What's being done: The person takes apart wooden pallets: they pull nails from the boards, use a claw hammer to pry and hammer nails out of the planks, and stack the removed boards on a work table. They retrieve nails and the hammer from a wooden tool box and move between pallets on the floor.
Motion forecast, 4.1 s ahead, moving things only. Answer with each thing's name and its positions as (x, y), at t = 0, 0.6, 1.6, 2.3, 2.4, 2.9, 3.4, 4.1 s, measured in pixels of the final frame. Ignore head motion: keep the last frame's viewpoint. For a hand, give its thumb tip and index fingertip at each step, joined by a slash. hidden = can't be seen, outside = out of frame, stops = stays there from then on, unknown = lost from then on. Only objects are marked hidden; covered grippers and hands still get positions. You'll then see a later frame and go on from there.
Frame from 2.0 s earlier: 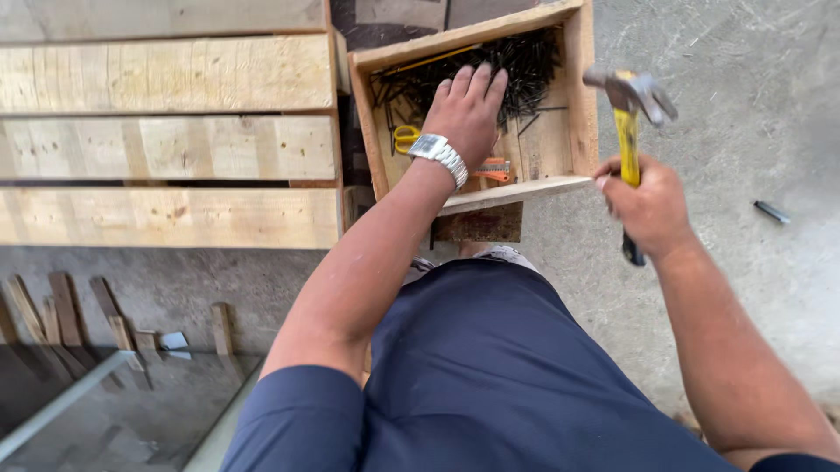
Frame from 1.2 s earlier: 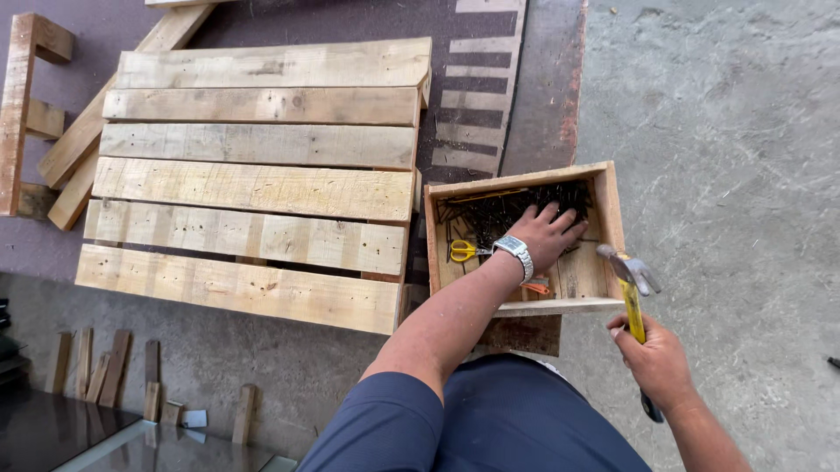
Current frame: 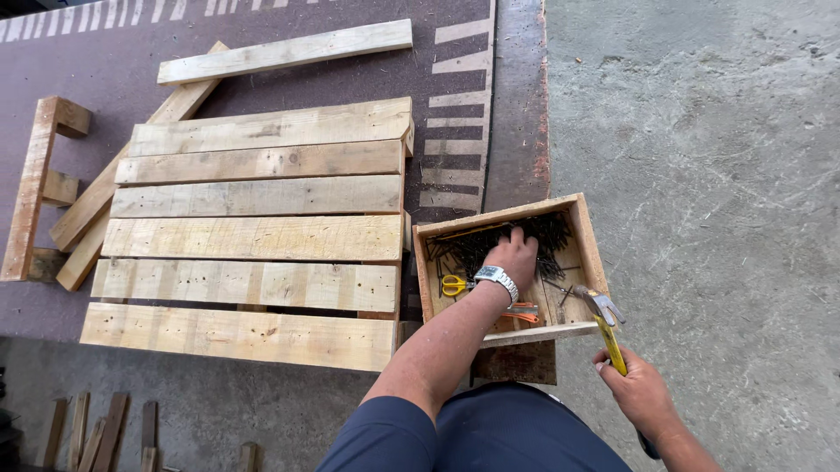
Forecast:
claw hammer with yellow and black handle: (614, 351) (599, 338) (575, 317) (553, 294) (546, 287) (547, 279) (489, 285) (442, 369)
handful of dark nails: (512, 239) (496, 262) (493, 283) (493, 297) (488, 292) (473, 299) (454, 321) (374, 352)
left hand: (525, 263)/(527, 246) (497, 236)/(508, 243) (492, 255)/(501, 262) (501, 275)/(504, 283) (500, 272)/(502, 279) (480, 277)/(491, 283) (468, 296)/(483, 302) (394, 336)/(399, 348)
right hand: (601, 366)/(600, 364) (586, 355)/(585, 353) (559, 339)/(556, 338) (532, 312)/(527, 297) (525, 303)/(520, 290) (527, 304)/(527, 301) (477, 317)/(465, 288) (411, 380)/(420, 356)

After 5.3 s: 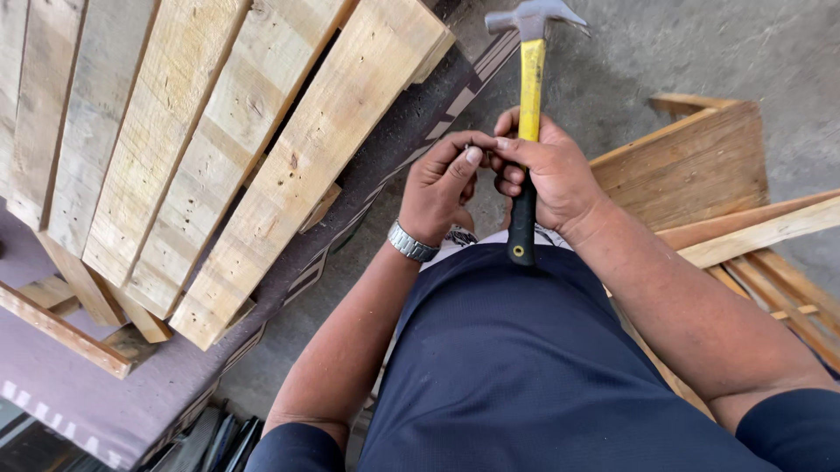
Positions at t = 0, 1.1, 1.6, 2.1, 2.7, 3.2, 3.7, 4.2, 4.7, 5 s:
claw hammer with yellow and black handle: (529, 115) (531, 69) (559, 81) (515, 68) (498, 82) (537, 77) (515, 64) (525, 39) outside (492, 95)
single steel nail: (488, 149) (378, 36) (396, 35) (416, 30) (416, 31) (423, 33) stops
left hand: (477, 153)/(490, 142) (376, 31)/(381, 29) (405, 39)/(410, 26) (425, 37)/(425, 28) (423, 40)/(425, 31) (353, 40)/(343, 54) (357, 48)/(348, 63) (362, 51)/(353, 64) (363, 56)/(353, 63) (366, 56)/(355, 66)
right hand: (501, 140)/(501, 129) (545, 90)/(521, 77) (570, 129)/(555, 104) (531, 116)/(531, 74) (524, 128)/(524, 93) (553, 127)/(553, 108) (537, 111)/(542, 99) (556, 97)/(560, 89) (569, 69)/(577, 59) (518, 127)/(531, 113)

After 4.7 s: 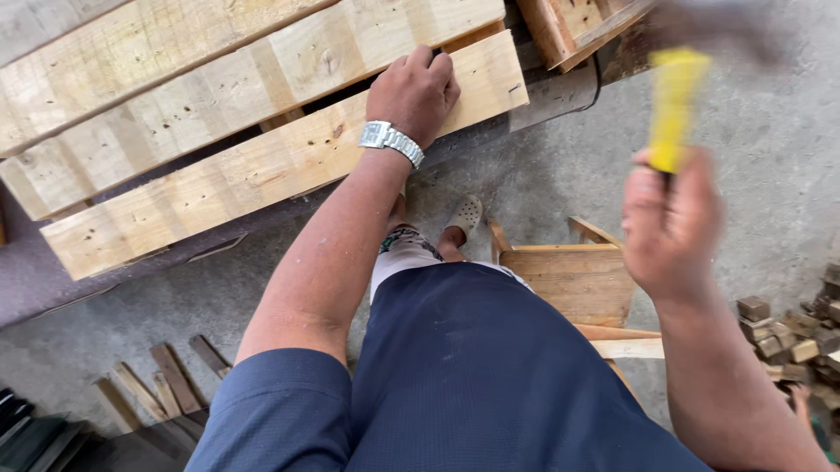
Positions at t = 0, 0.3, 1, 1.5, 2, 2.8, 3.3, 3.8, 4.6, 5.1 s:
claw hammer with yellow and black handle: (672, 115) (535, 162) (778, 251) (558, 140) (626, 164) (480, 294) (291, 275) (214, 278) (182, 298) (200, 308)
left hand: (449, 74)/(438, 75) (451, 76)/(438, 78) (445, 79)/(432, 81) (451, 79)/(439, 79) (451, 78)/(441, 77) (196, 279)/(165, 271) (151, 247)/(99, 217) (156, 243)/(106, 212) (171, 249)/(137, 224) (177, 250)/(152, 229)
right hand: (642, 177)/(639, 172) (545, 195)/(556, 190) (664, 211)/(665, 197) (561, 180)/(578, 178) (584, 173)/(597, 174) (471, 310)/(480, 320) (298, 299)/(303, 297) (213, 291)/(218, 298) (185, 308)/(183, 316) (201, 324)/(203, 328)

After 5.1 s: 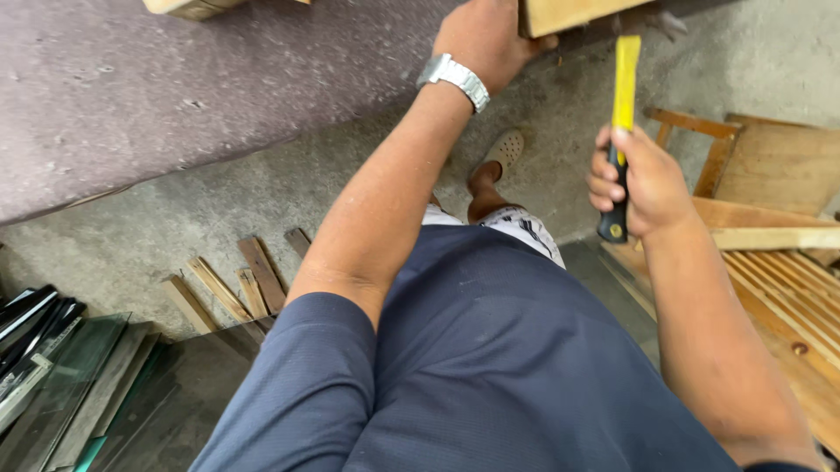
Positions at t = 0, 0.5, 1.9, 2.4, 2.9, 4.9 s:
claw hammer with yellow and black handle: (623, 111) (610, 172) (613, 106) (609, 124) (601, 126) (596, 147)
left hand: (549, 39)/(518, 2) (547, 48)/outside (541, 58)/outside (533, 60)/(504, 1) (534, 62)/(501, 20) (523, 59)/(494, 21)
right hand: (620, 135)/(606, 143) (601, 193)/(595, 200) (610, 123)/(595, 135) (607, 145)/(593, 157) (599, 144)/(583, 156) (586, 177)/(576, 186)

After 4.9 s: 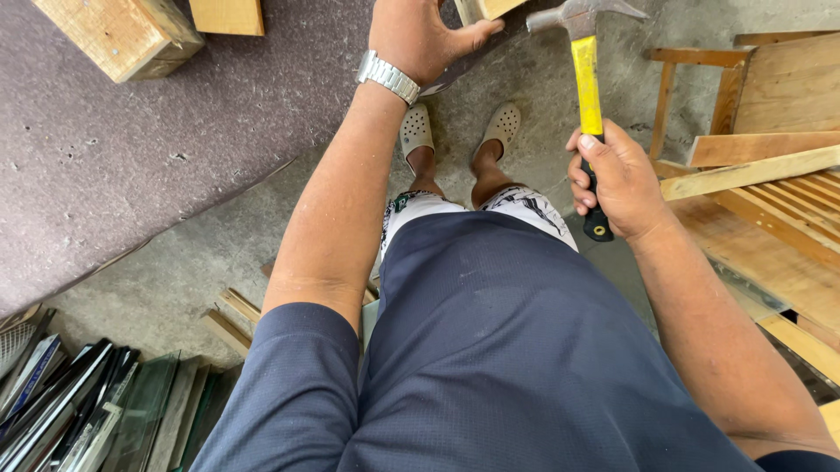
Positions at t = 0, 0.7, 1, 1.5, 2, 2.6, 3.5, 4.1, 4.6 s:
claw hammer with yellow and black handle: (589, 105) (600, 140) (593, 136) (582, 141) (578, 136) (579, 137) (601, 103) (610, 82) (633, 69)
handful of dark nails: hidden (412, 144) (430, 118) (426, 113) (417, 91) (414, 121) hidden hidden hidden
left hand: (494, 28)/outside (404, 114)/(416, 96) (427, 83)/(436, 75) (420, 65)/(427, 72) (418, 43)/(429, 40) (425, 84)/(440, 78) outside outside outside
right hand: (584, 140)/(575, 150) (595, 170)/(585, 178) (589, 170)/(578, 178) (581, 175)/(570, 184) (577, 174)/(567, 182) (576, 173)/(565, 181) (593, 145)/(581, 153) (596, 125)/(593, 127) (620, 109)/(625, 94)

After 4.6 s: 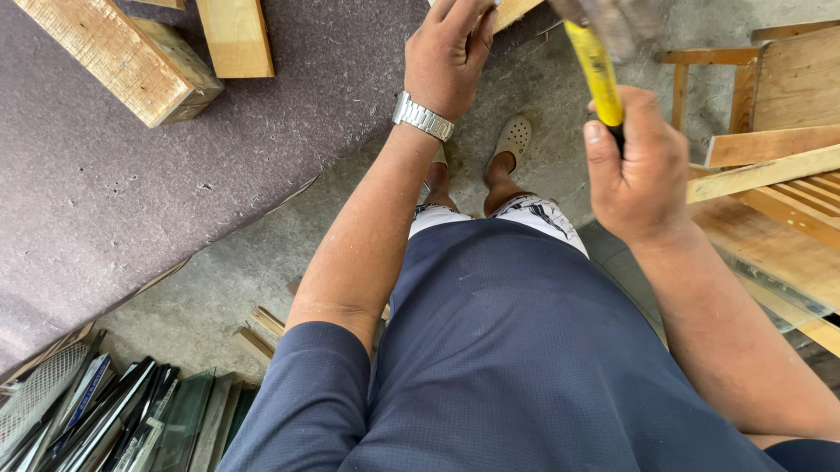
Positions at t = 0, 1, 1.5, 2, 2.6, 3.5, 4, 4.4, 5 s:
claw hammer with yellow and black handle: (601, 81) (587, 65) (584, 108) (574, 99) (585, 84) (583, 60) stops
left hand: (492, 17)/(490, 3) outside/(445, 22) unknown
right hand: (593, 118)/(598, 104) (584, 104)/(592, 97) (584, 136)/(595, 128) (579, 138)/(590, 131) (590, 125)/(600, 111) (587, 111)/(597, 103) stops

